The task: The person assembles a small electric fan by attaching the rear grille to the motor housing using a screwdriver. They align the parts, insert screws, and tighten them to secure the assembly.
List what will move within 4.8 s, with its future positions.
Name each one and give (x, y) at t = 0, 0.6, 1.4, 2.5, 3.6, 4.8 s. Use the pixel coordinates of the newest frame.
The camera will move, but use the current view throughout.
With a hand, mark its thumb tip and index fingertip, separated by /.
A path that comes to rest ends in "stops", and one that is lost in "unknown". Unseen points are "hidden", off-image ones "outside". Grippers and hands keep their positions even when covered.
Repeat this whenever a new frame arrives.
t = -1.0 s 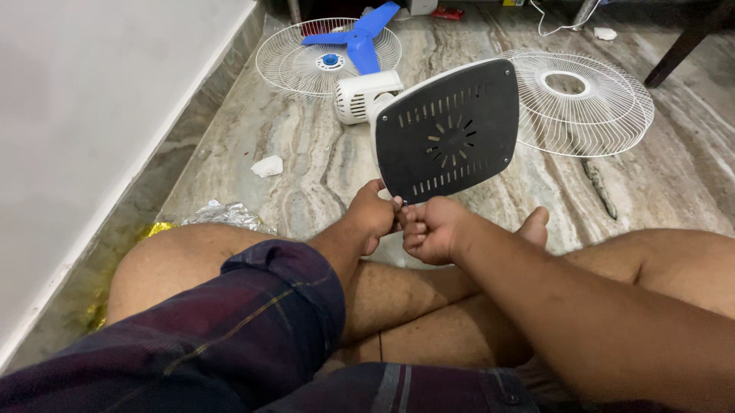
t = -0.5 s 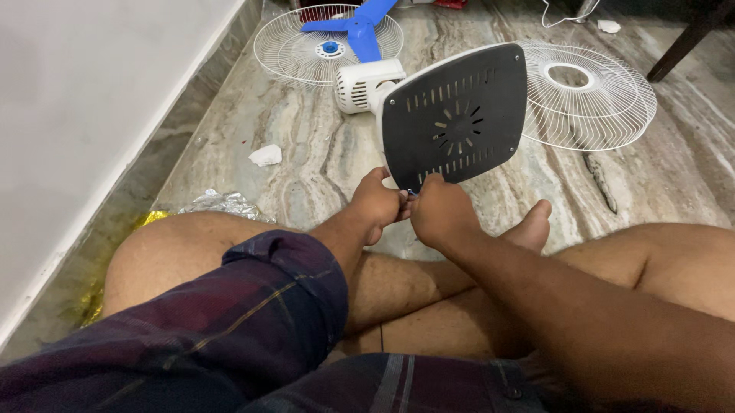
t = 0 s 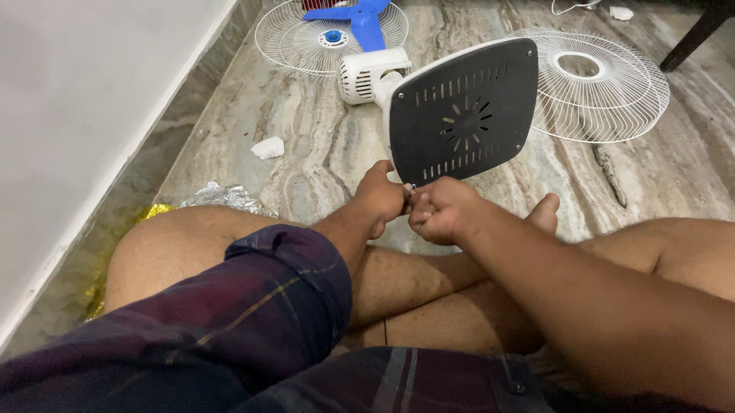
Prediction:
small blue screwdriver: (412, 190) (421, 207) stops
left hand: (408, 187)/(402, 166) (408, 181)/(404, 165) (411, 180)/(404, 162) (415, 184)/(410, 164) (413, 171)/(407, 161) (408, 186)/(402, 178)
right hand: (414, 195)/(412, 189) (420, 193)/(422, 197) (417, 187)/(413, 195) (424, 175)/(421, 188) (417, 200)/(411, 200) (425, 194)/(429, 203)

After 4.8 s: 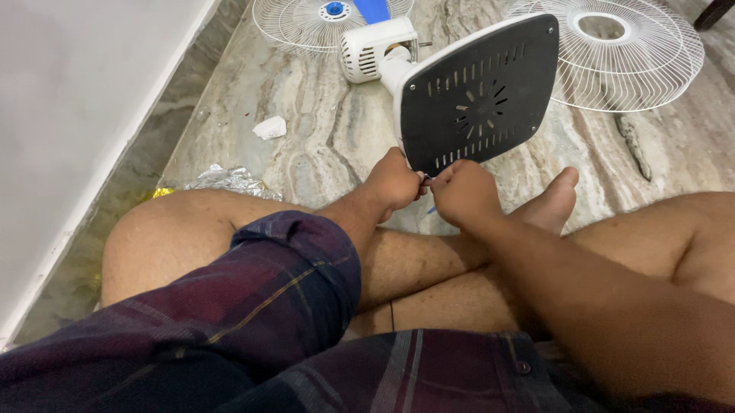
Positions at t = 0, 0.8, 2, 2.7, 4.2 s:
white fan body with black base plate: (473, 94) (480, 87) (481, 82) (480, 81) (484, 88)
right hand: (438, 180)/(442, 189) (435, 183)/(442, 183) (441, 179)/(441, 178) (441, 182)/(438, 180) (441, 186)/(433, 176)

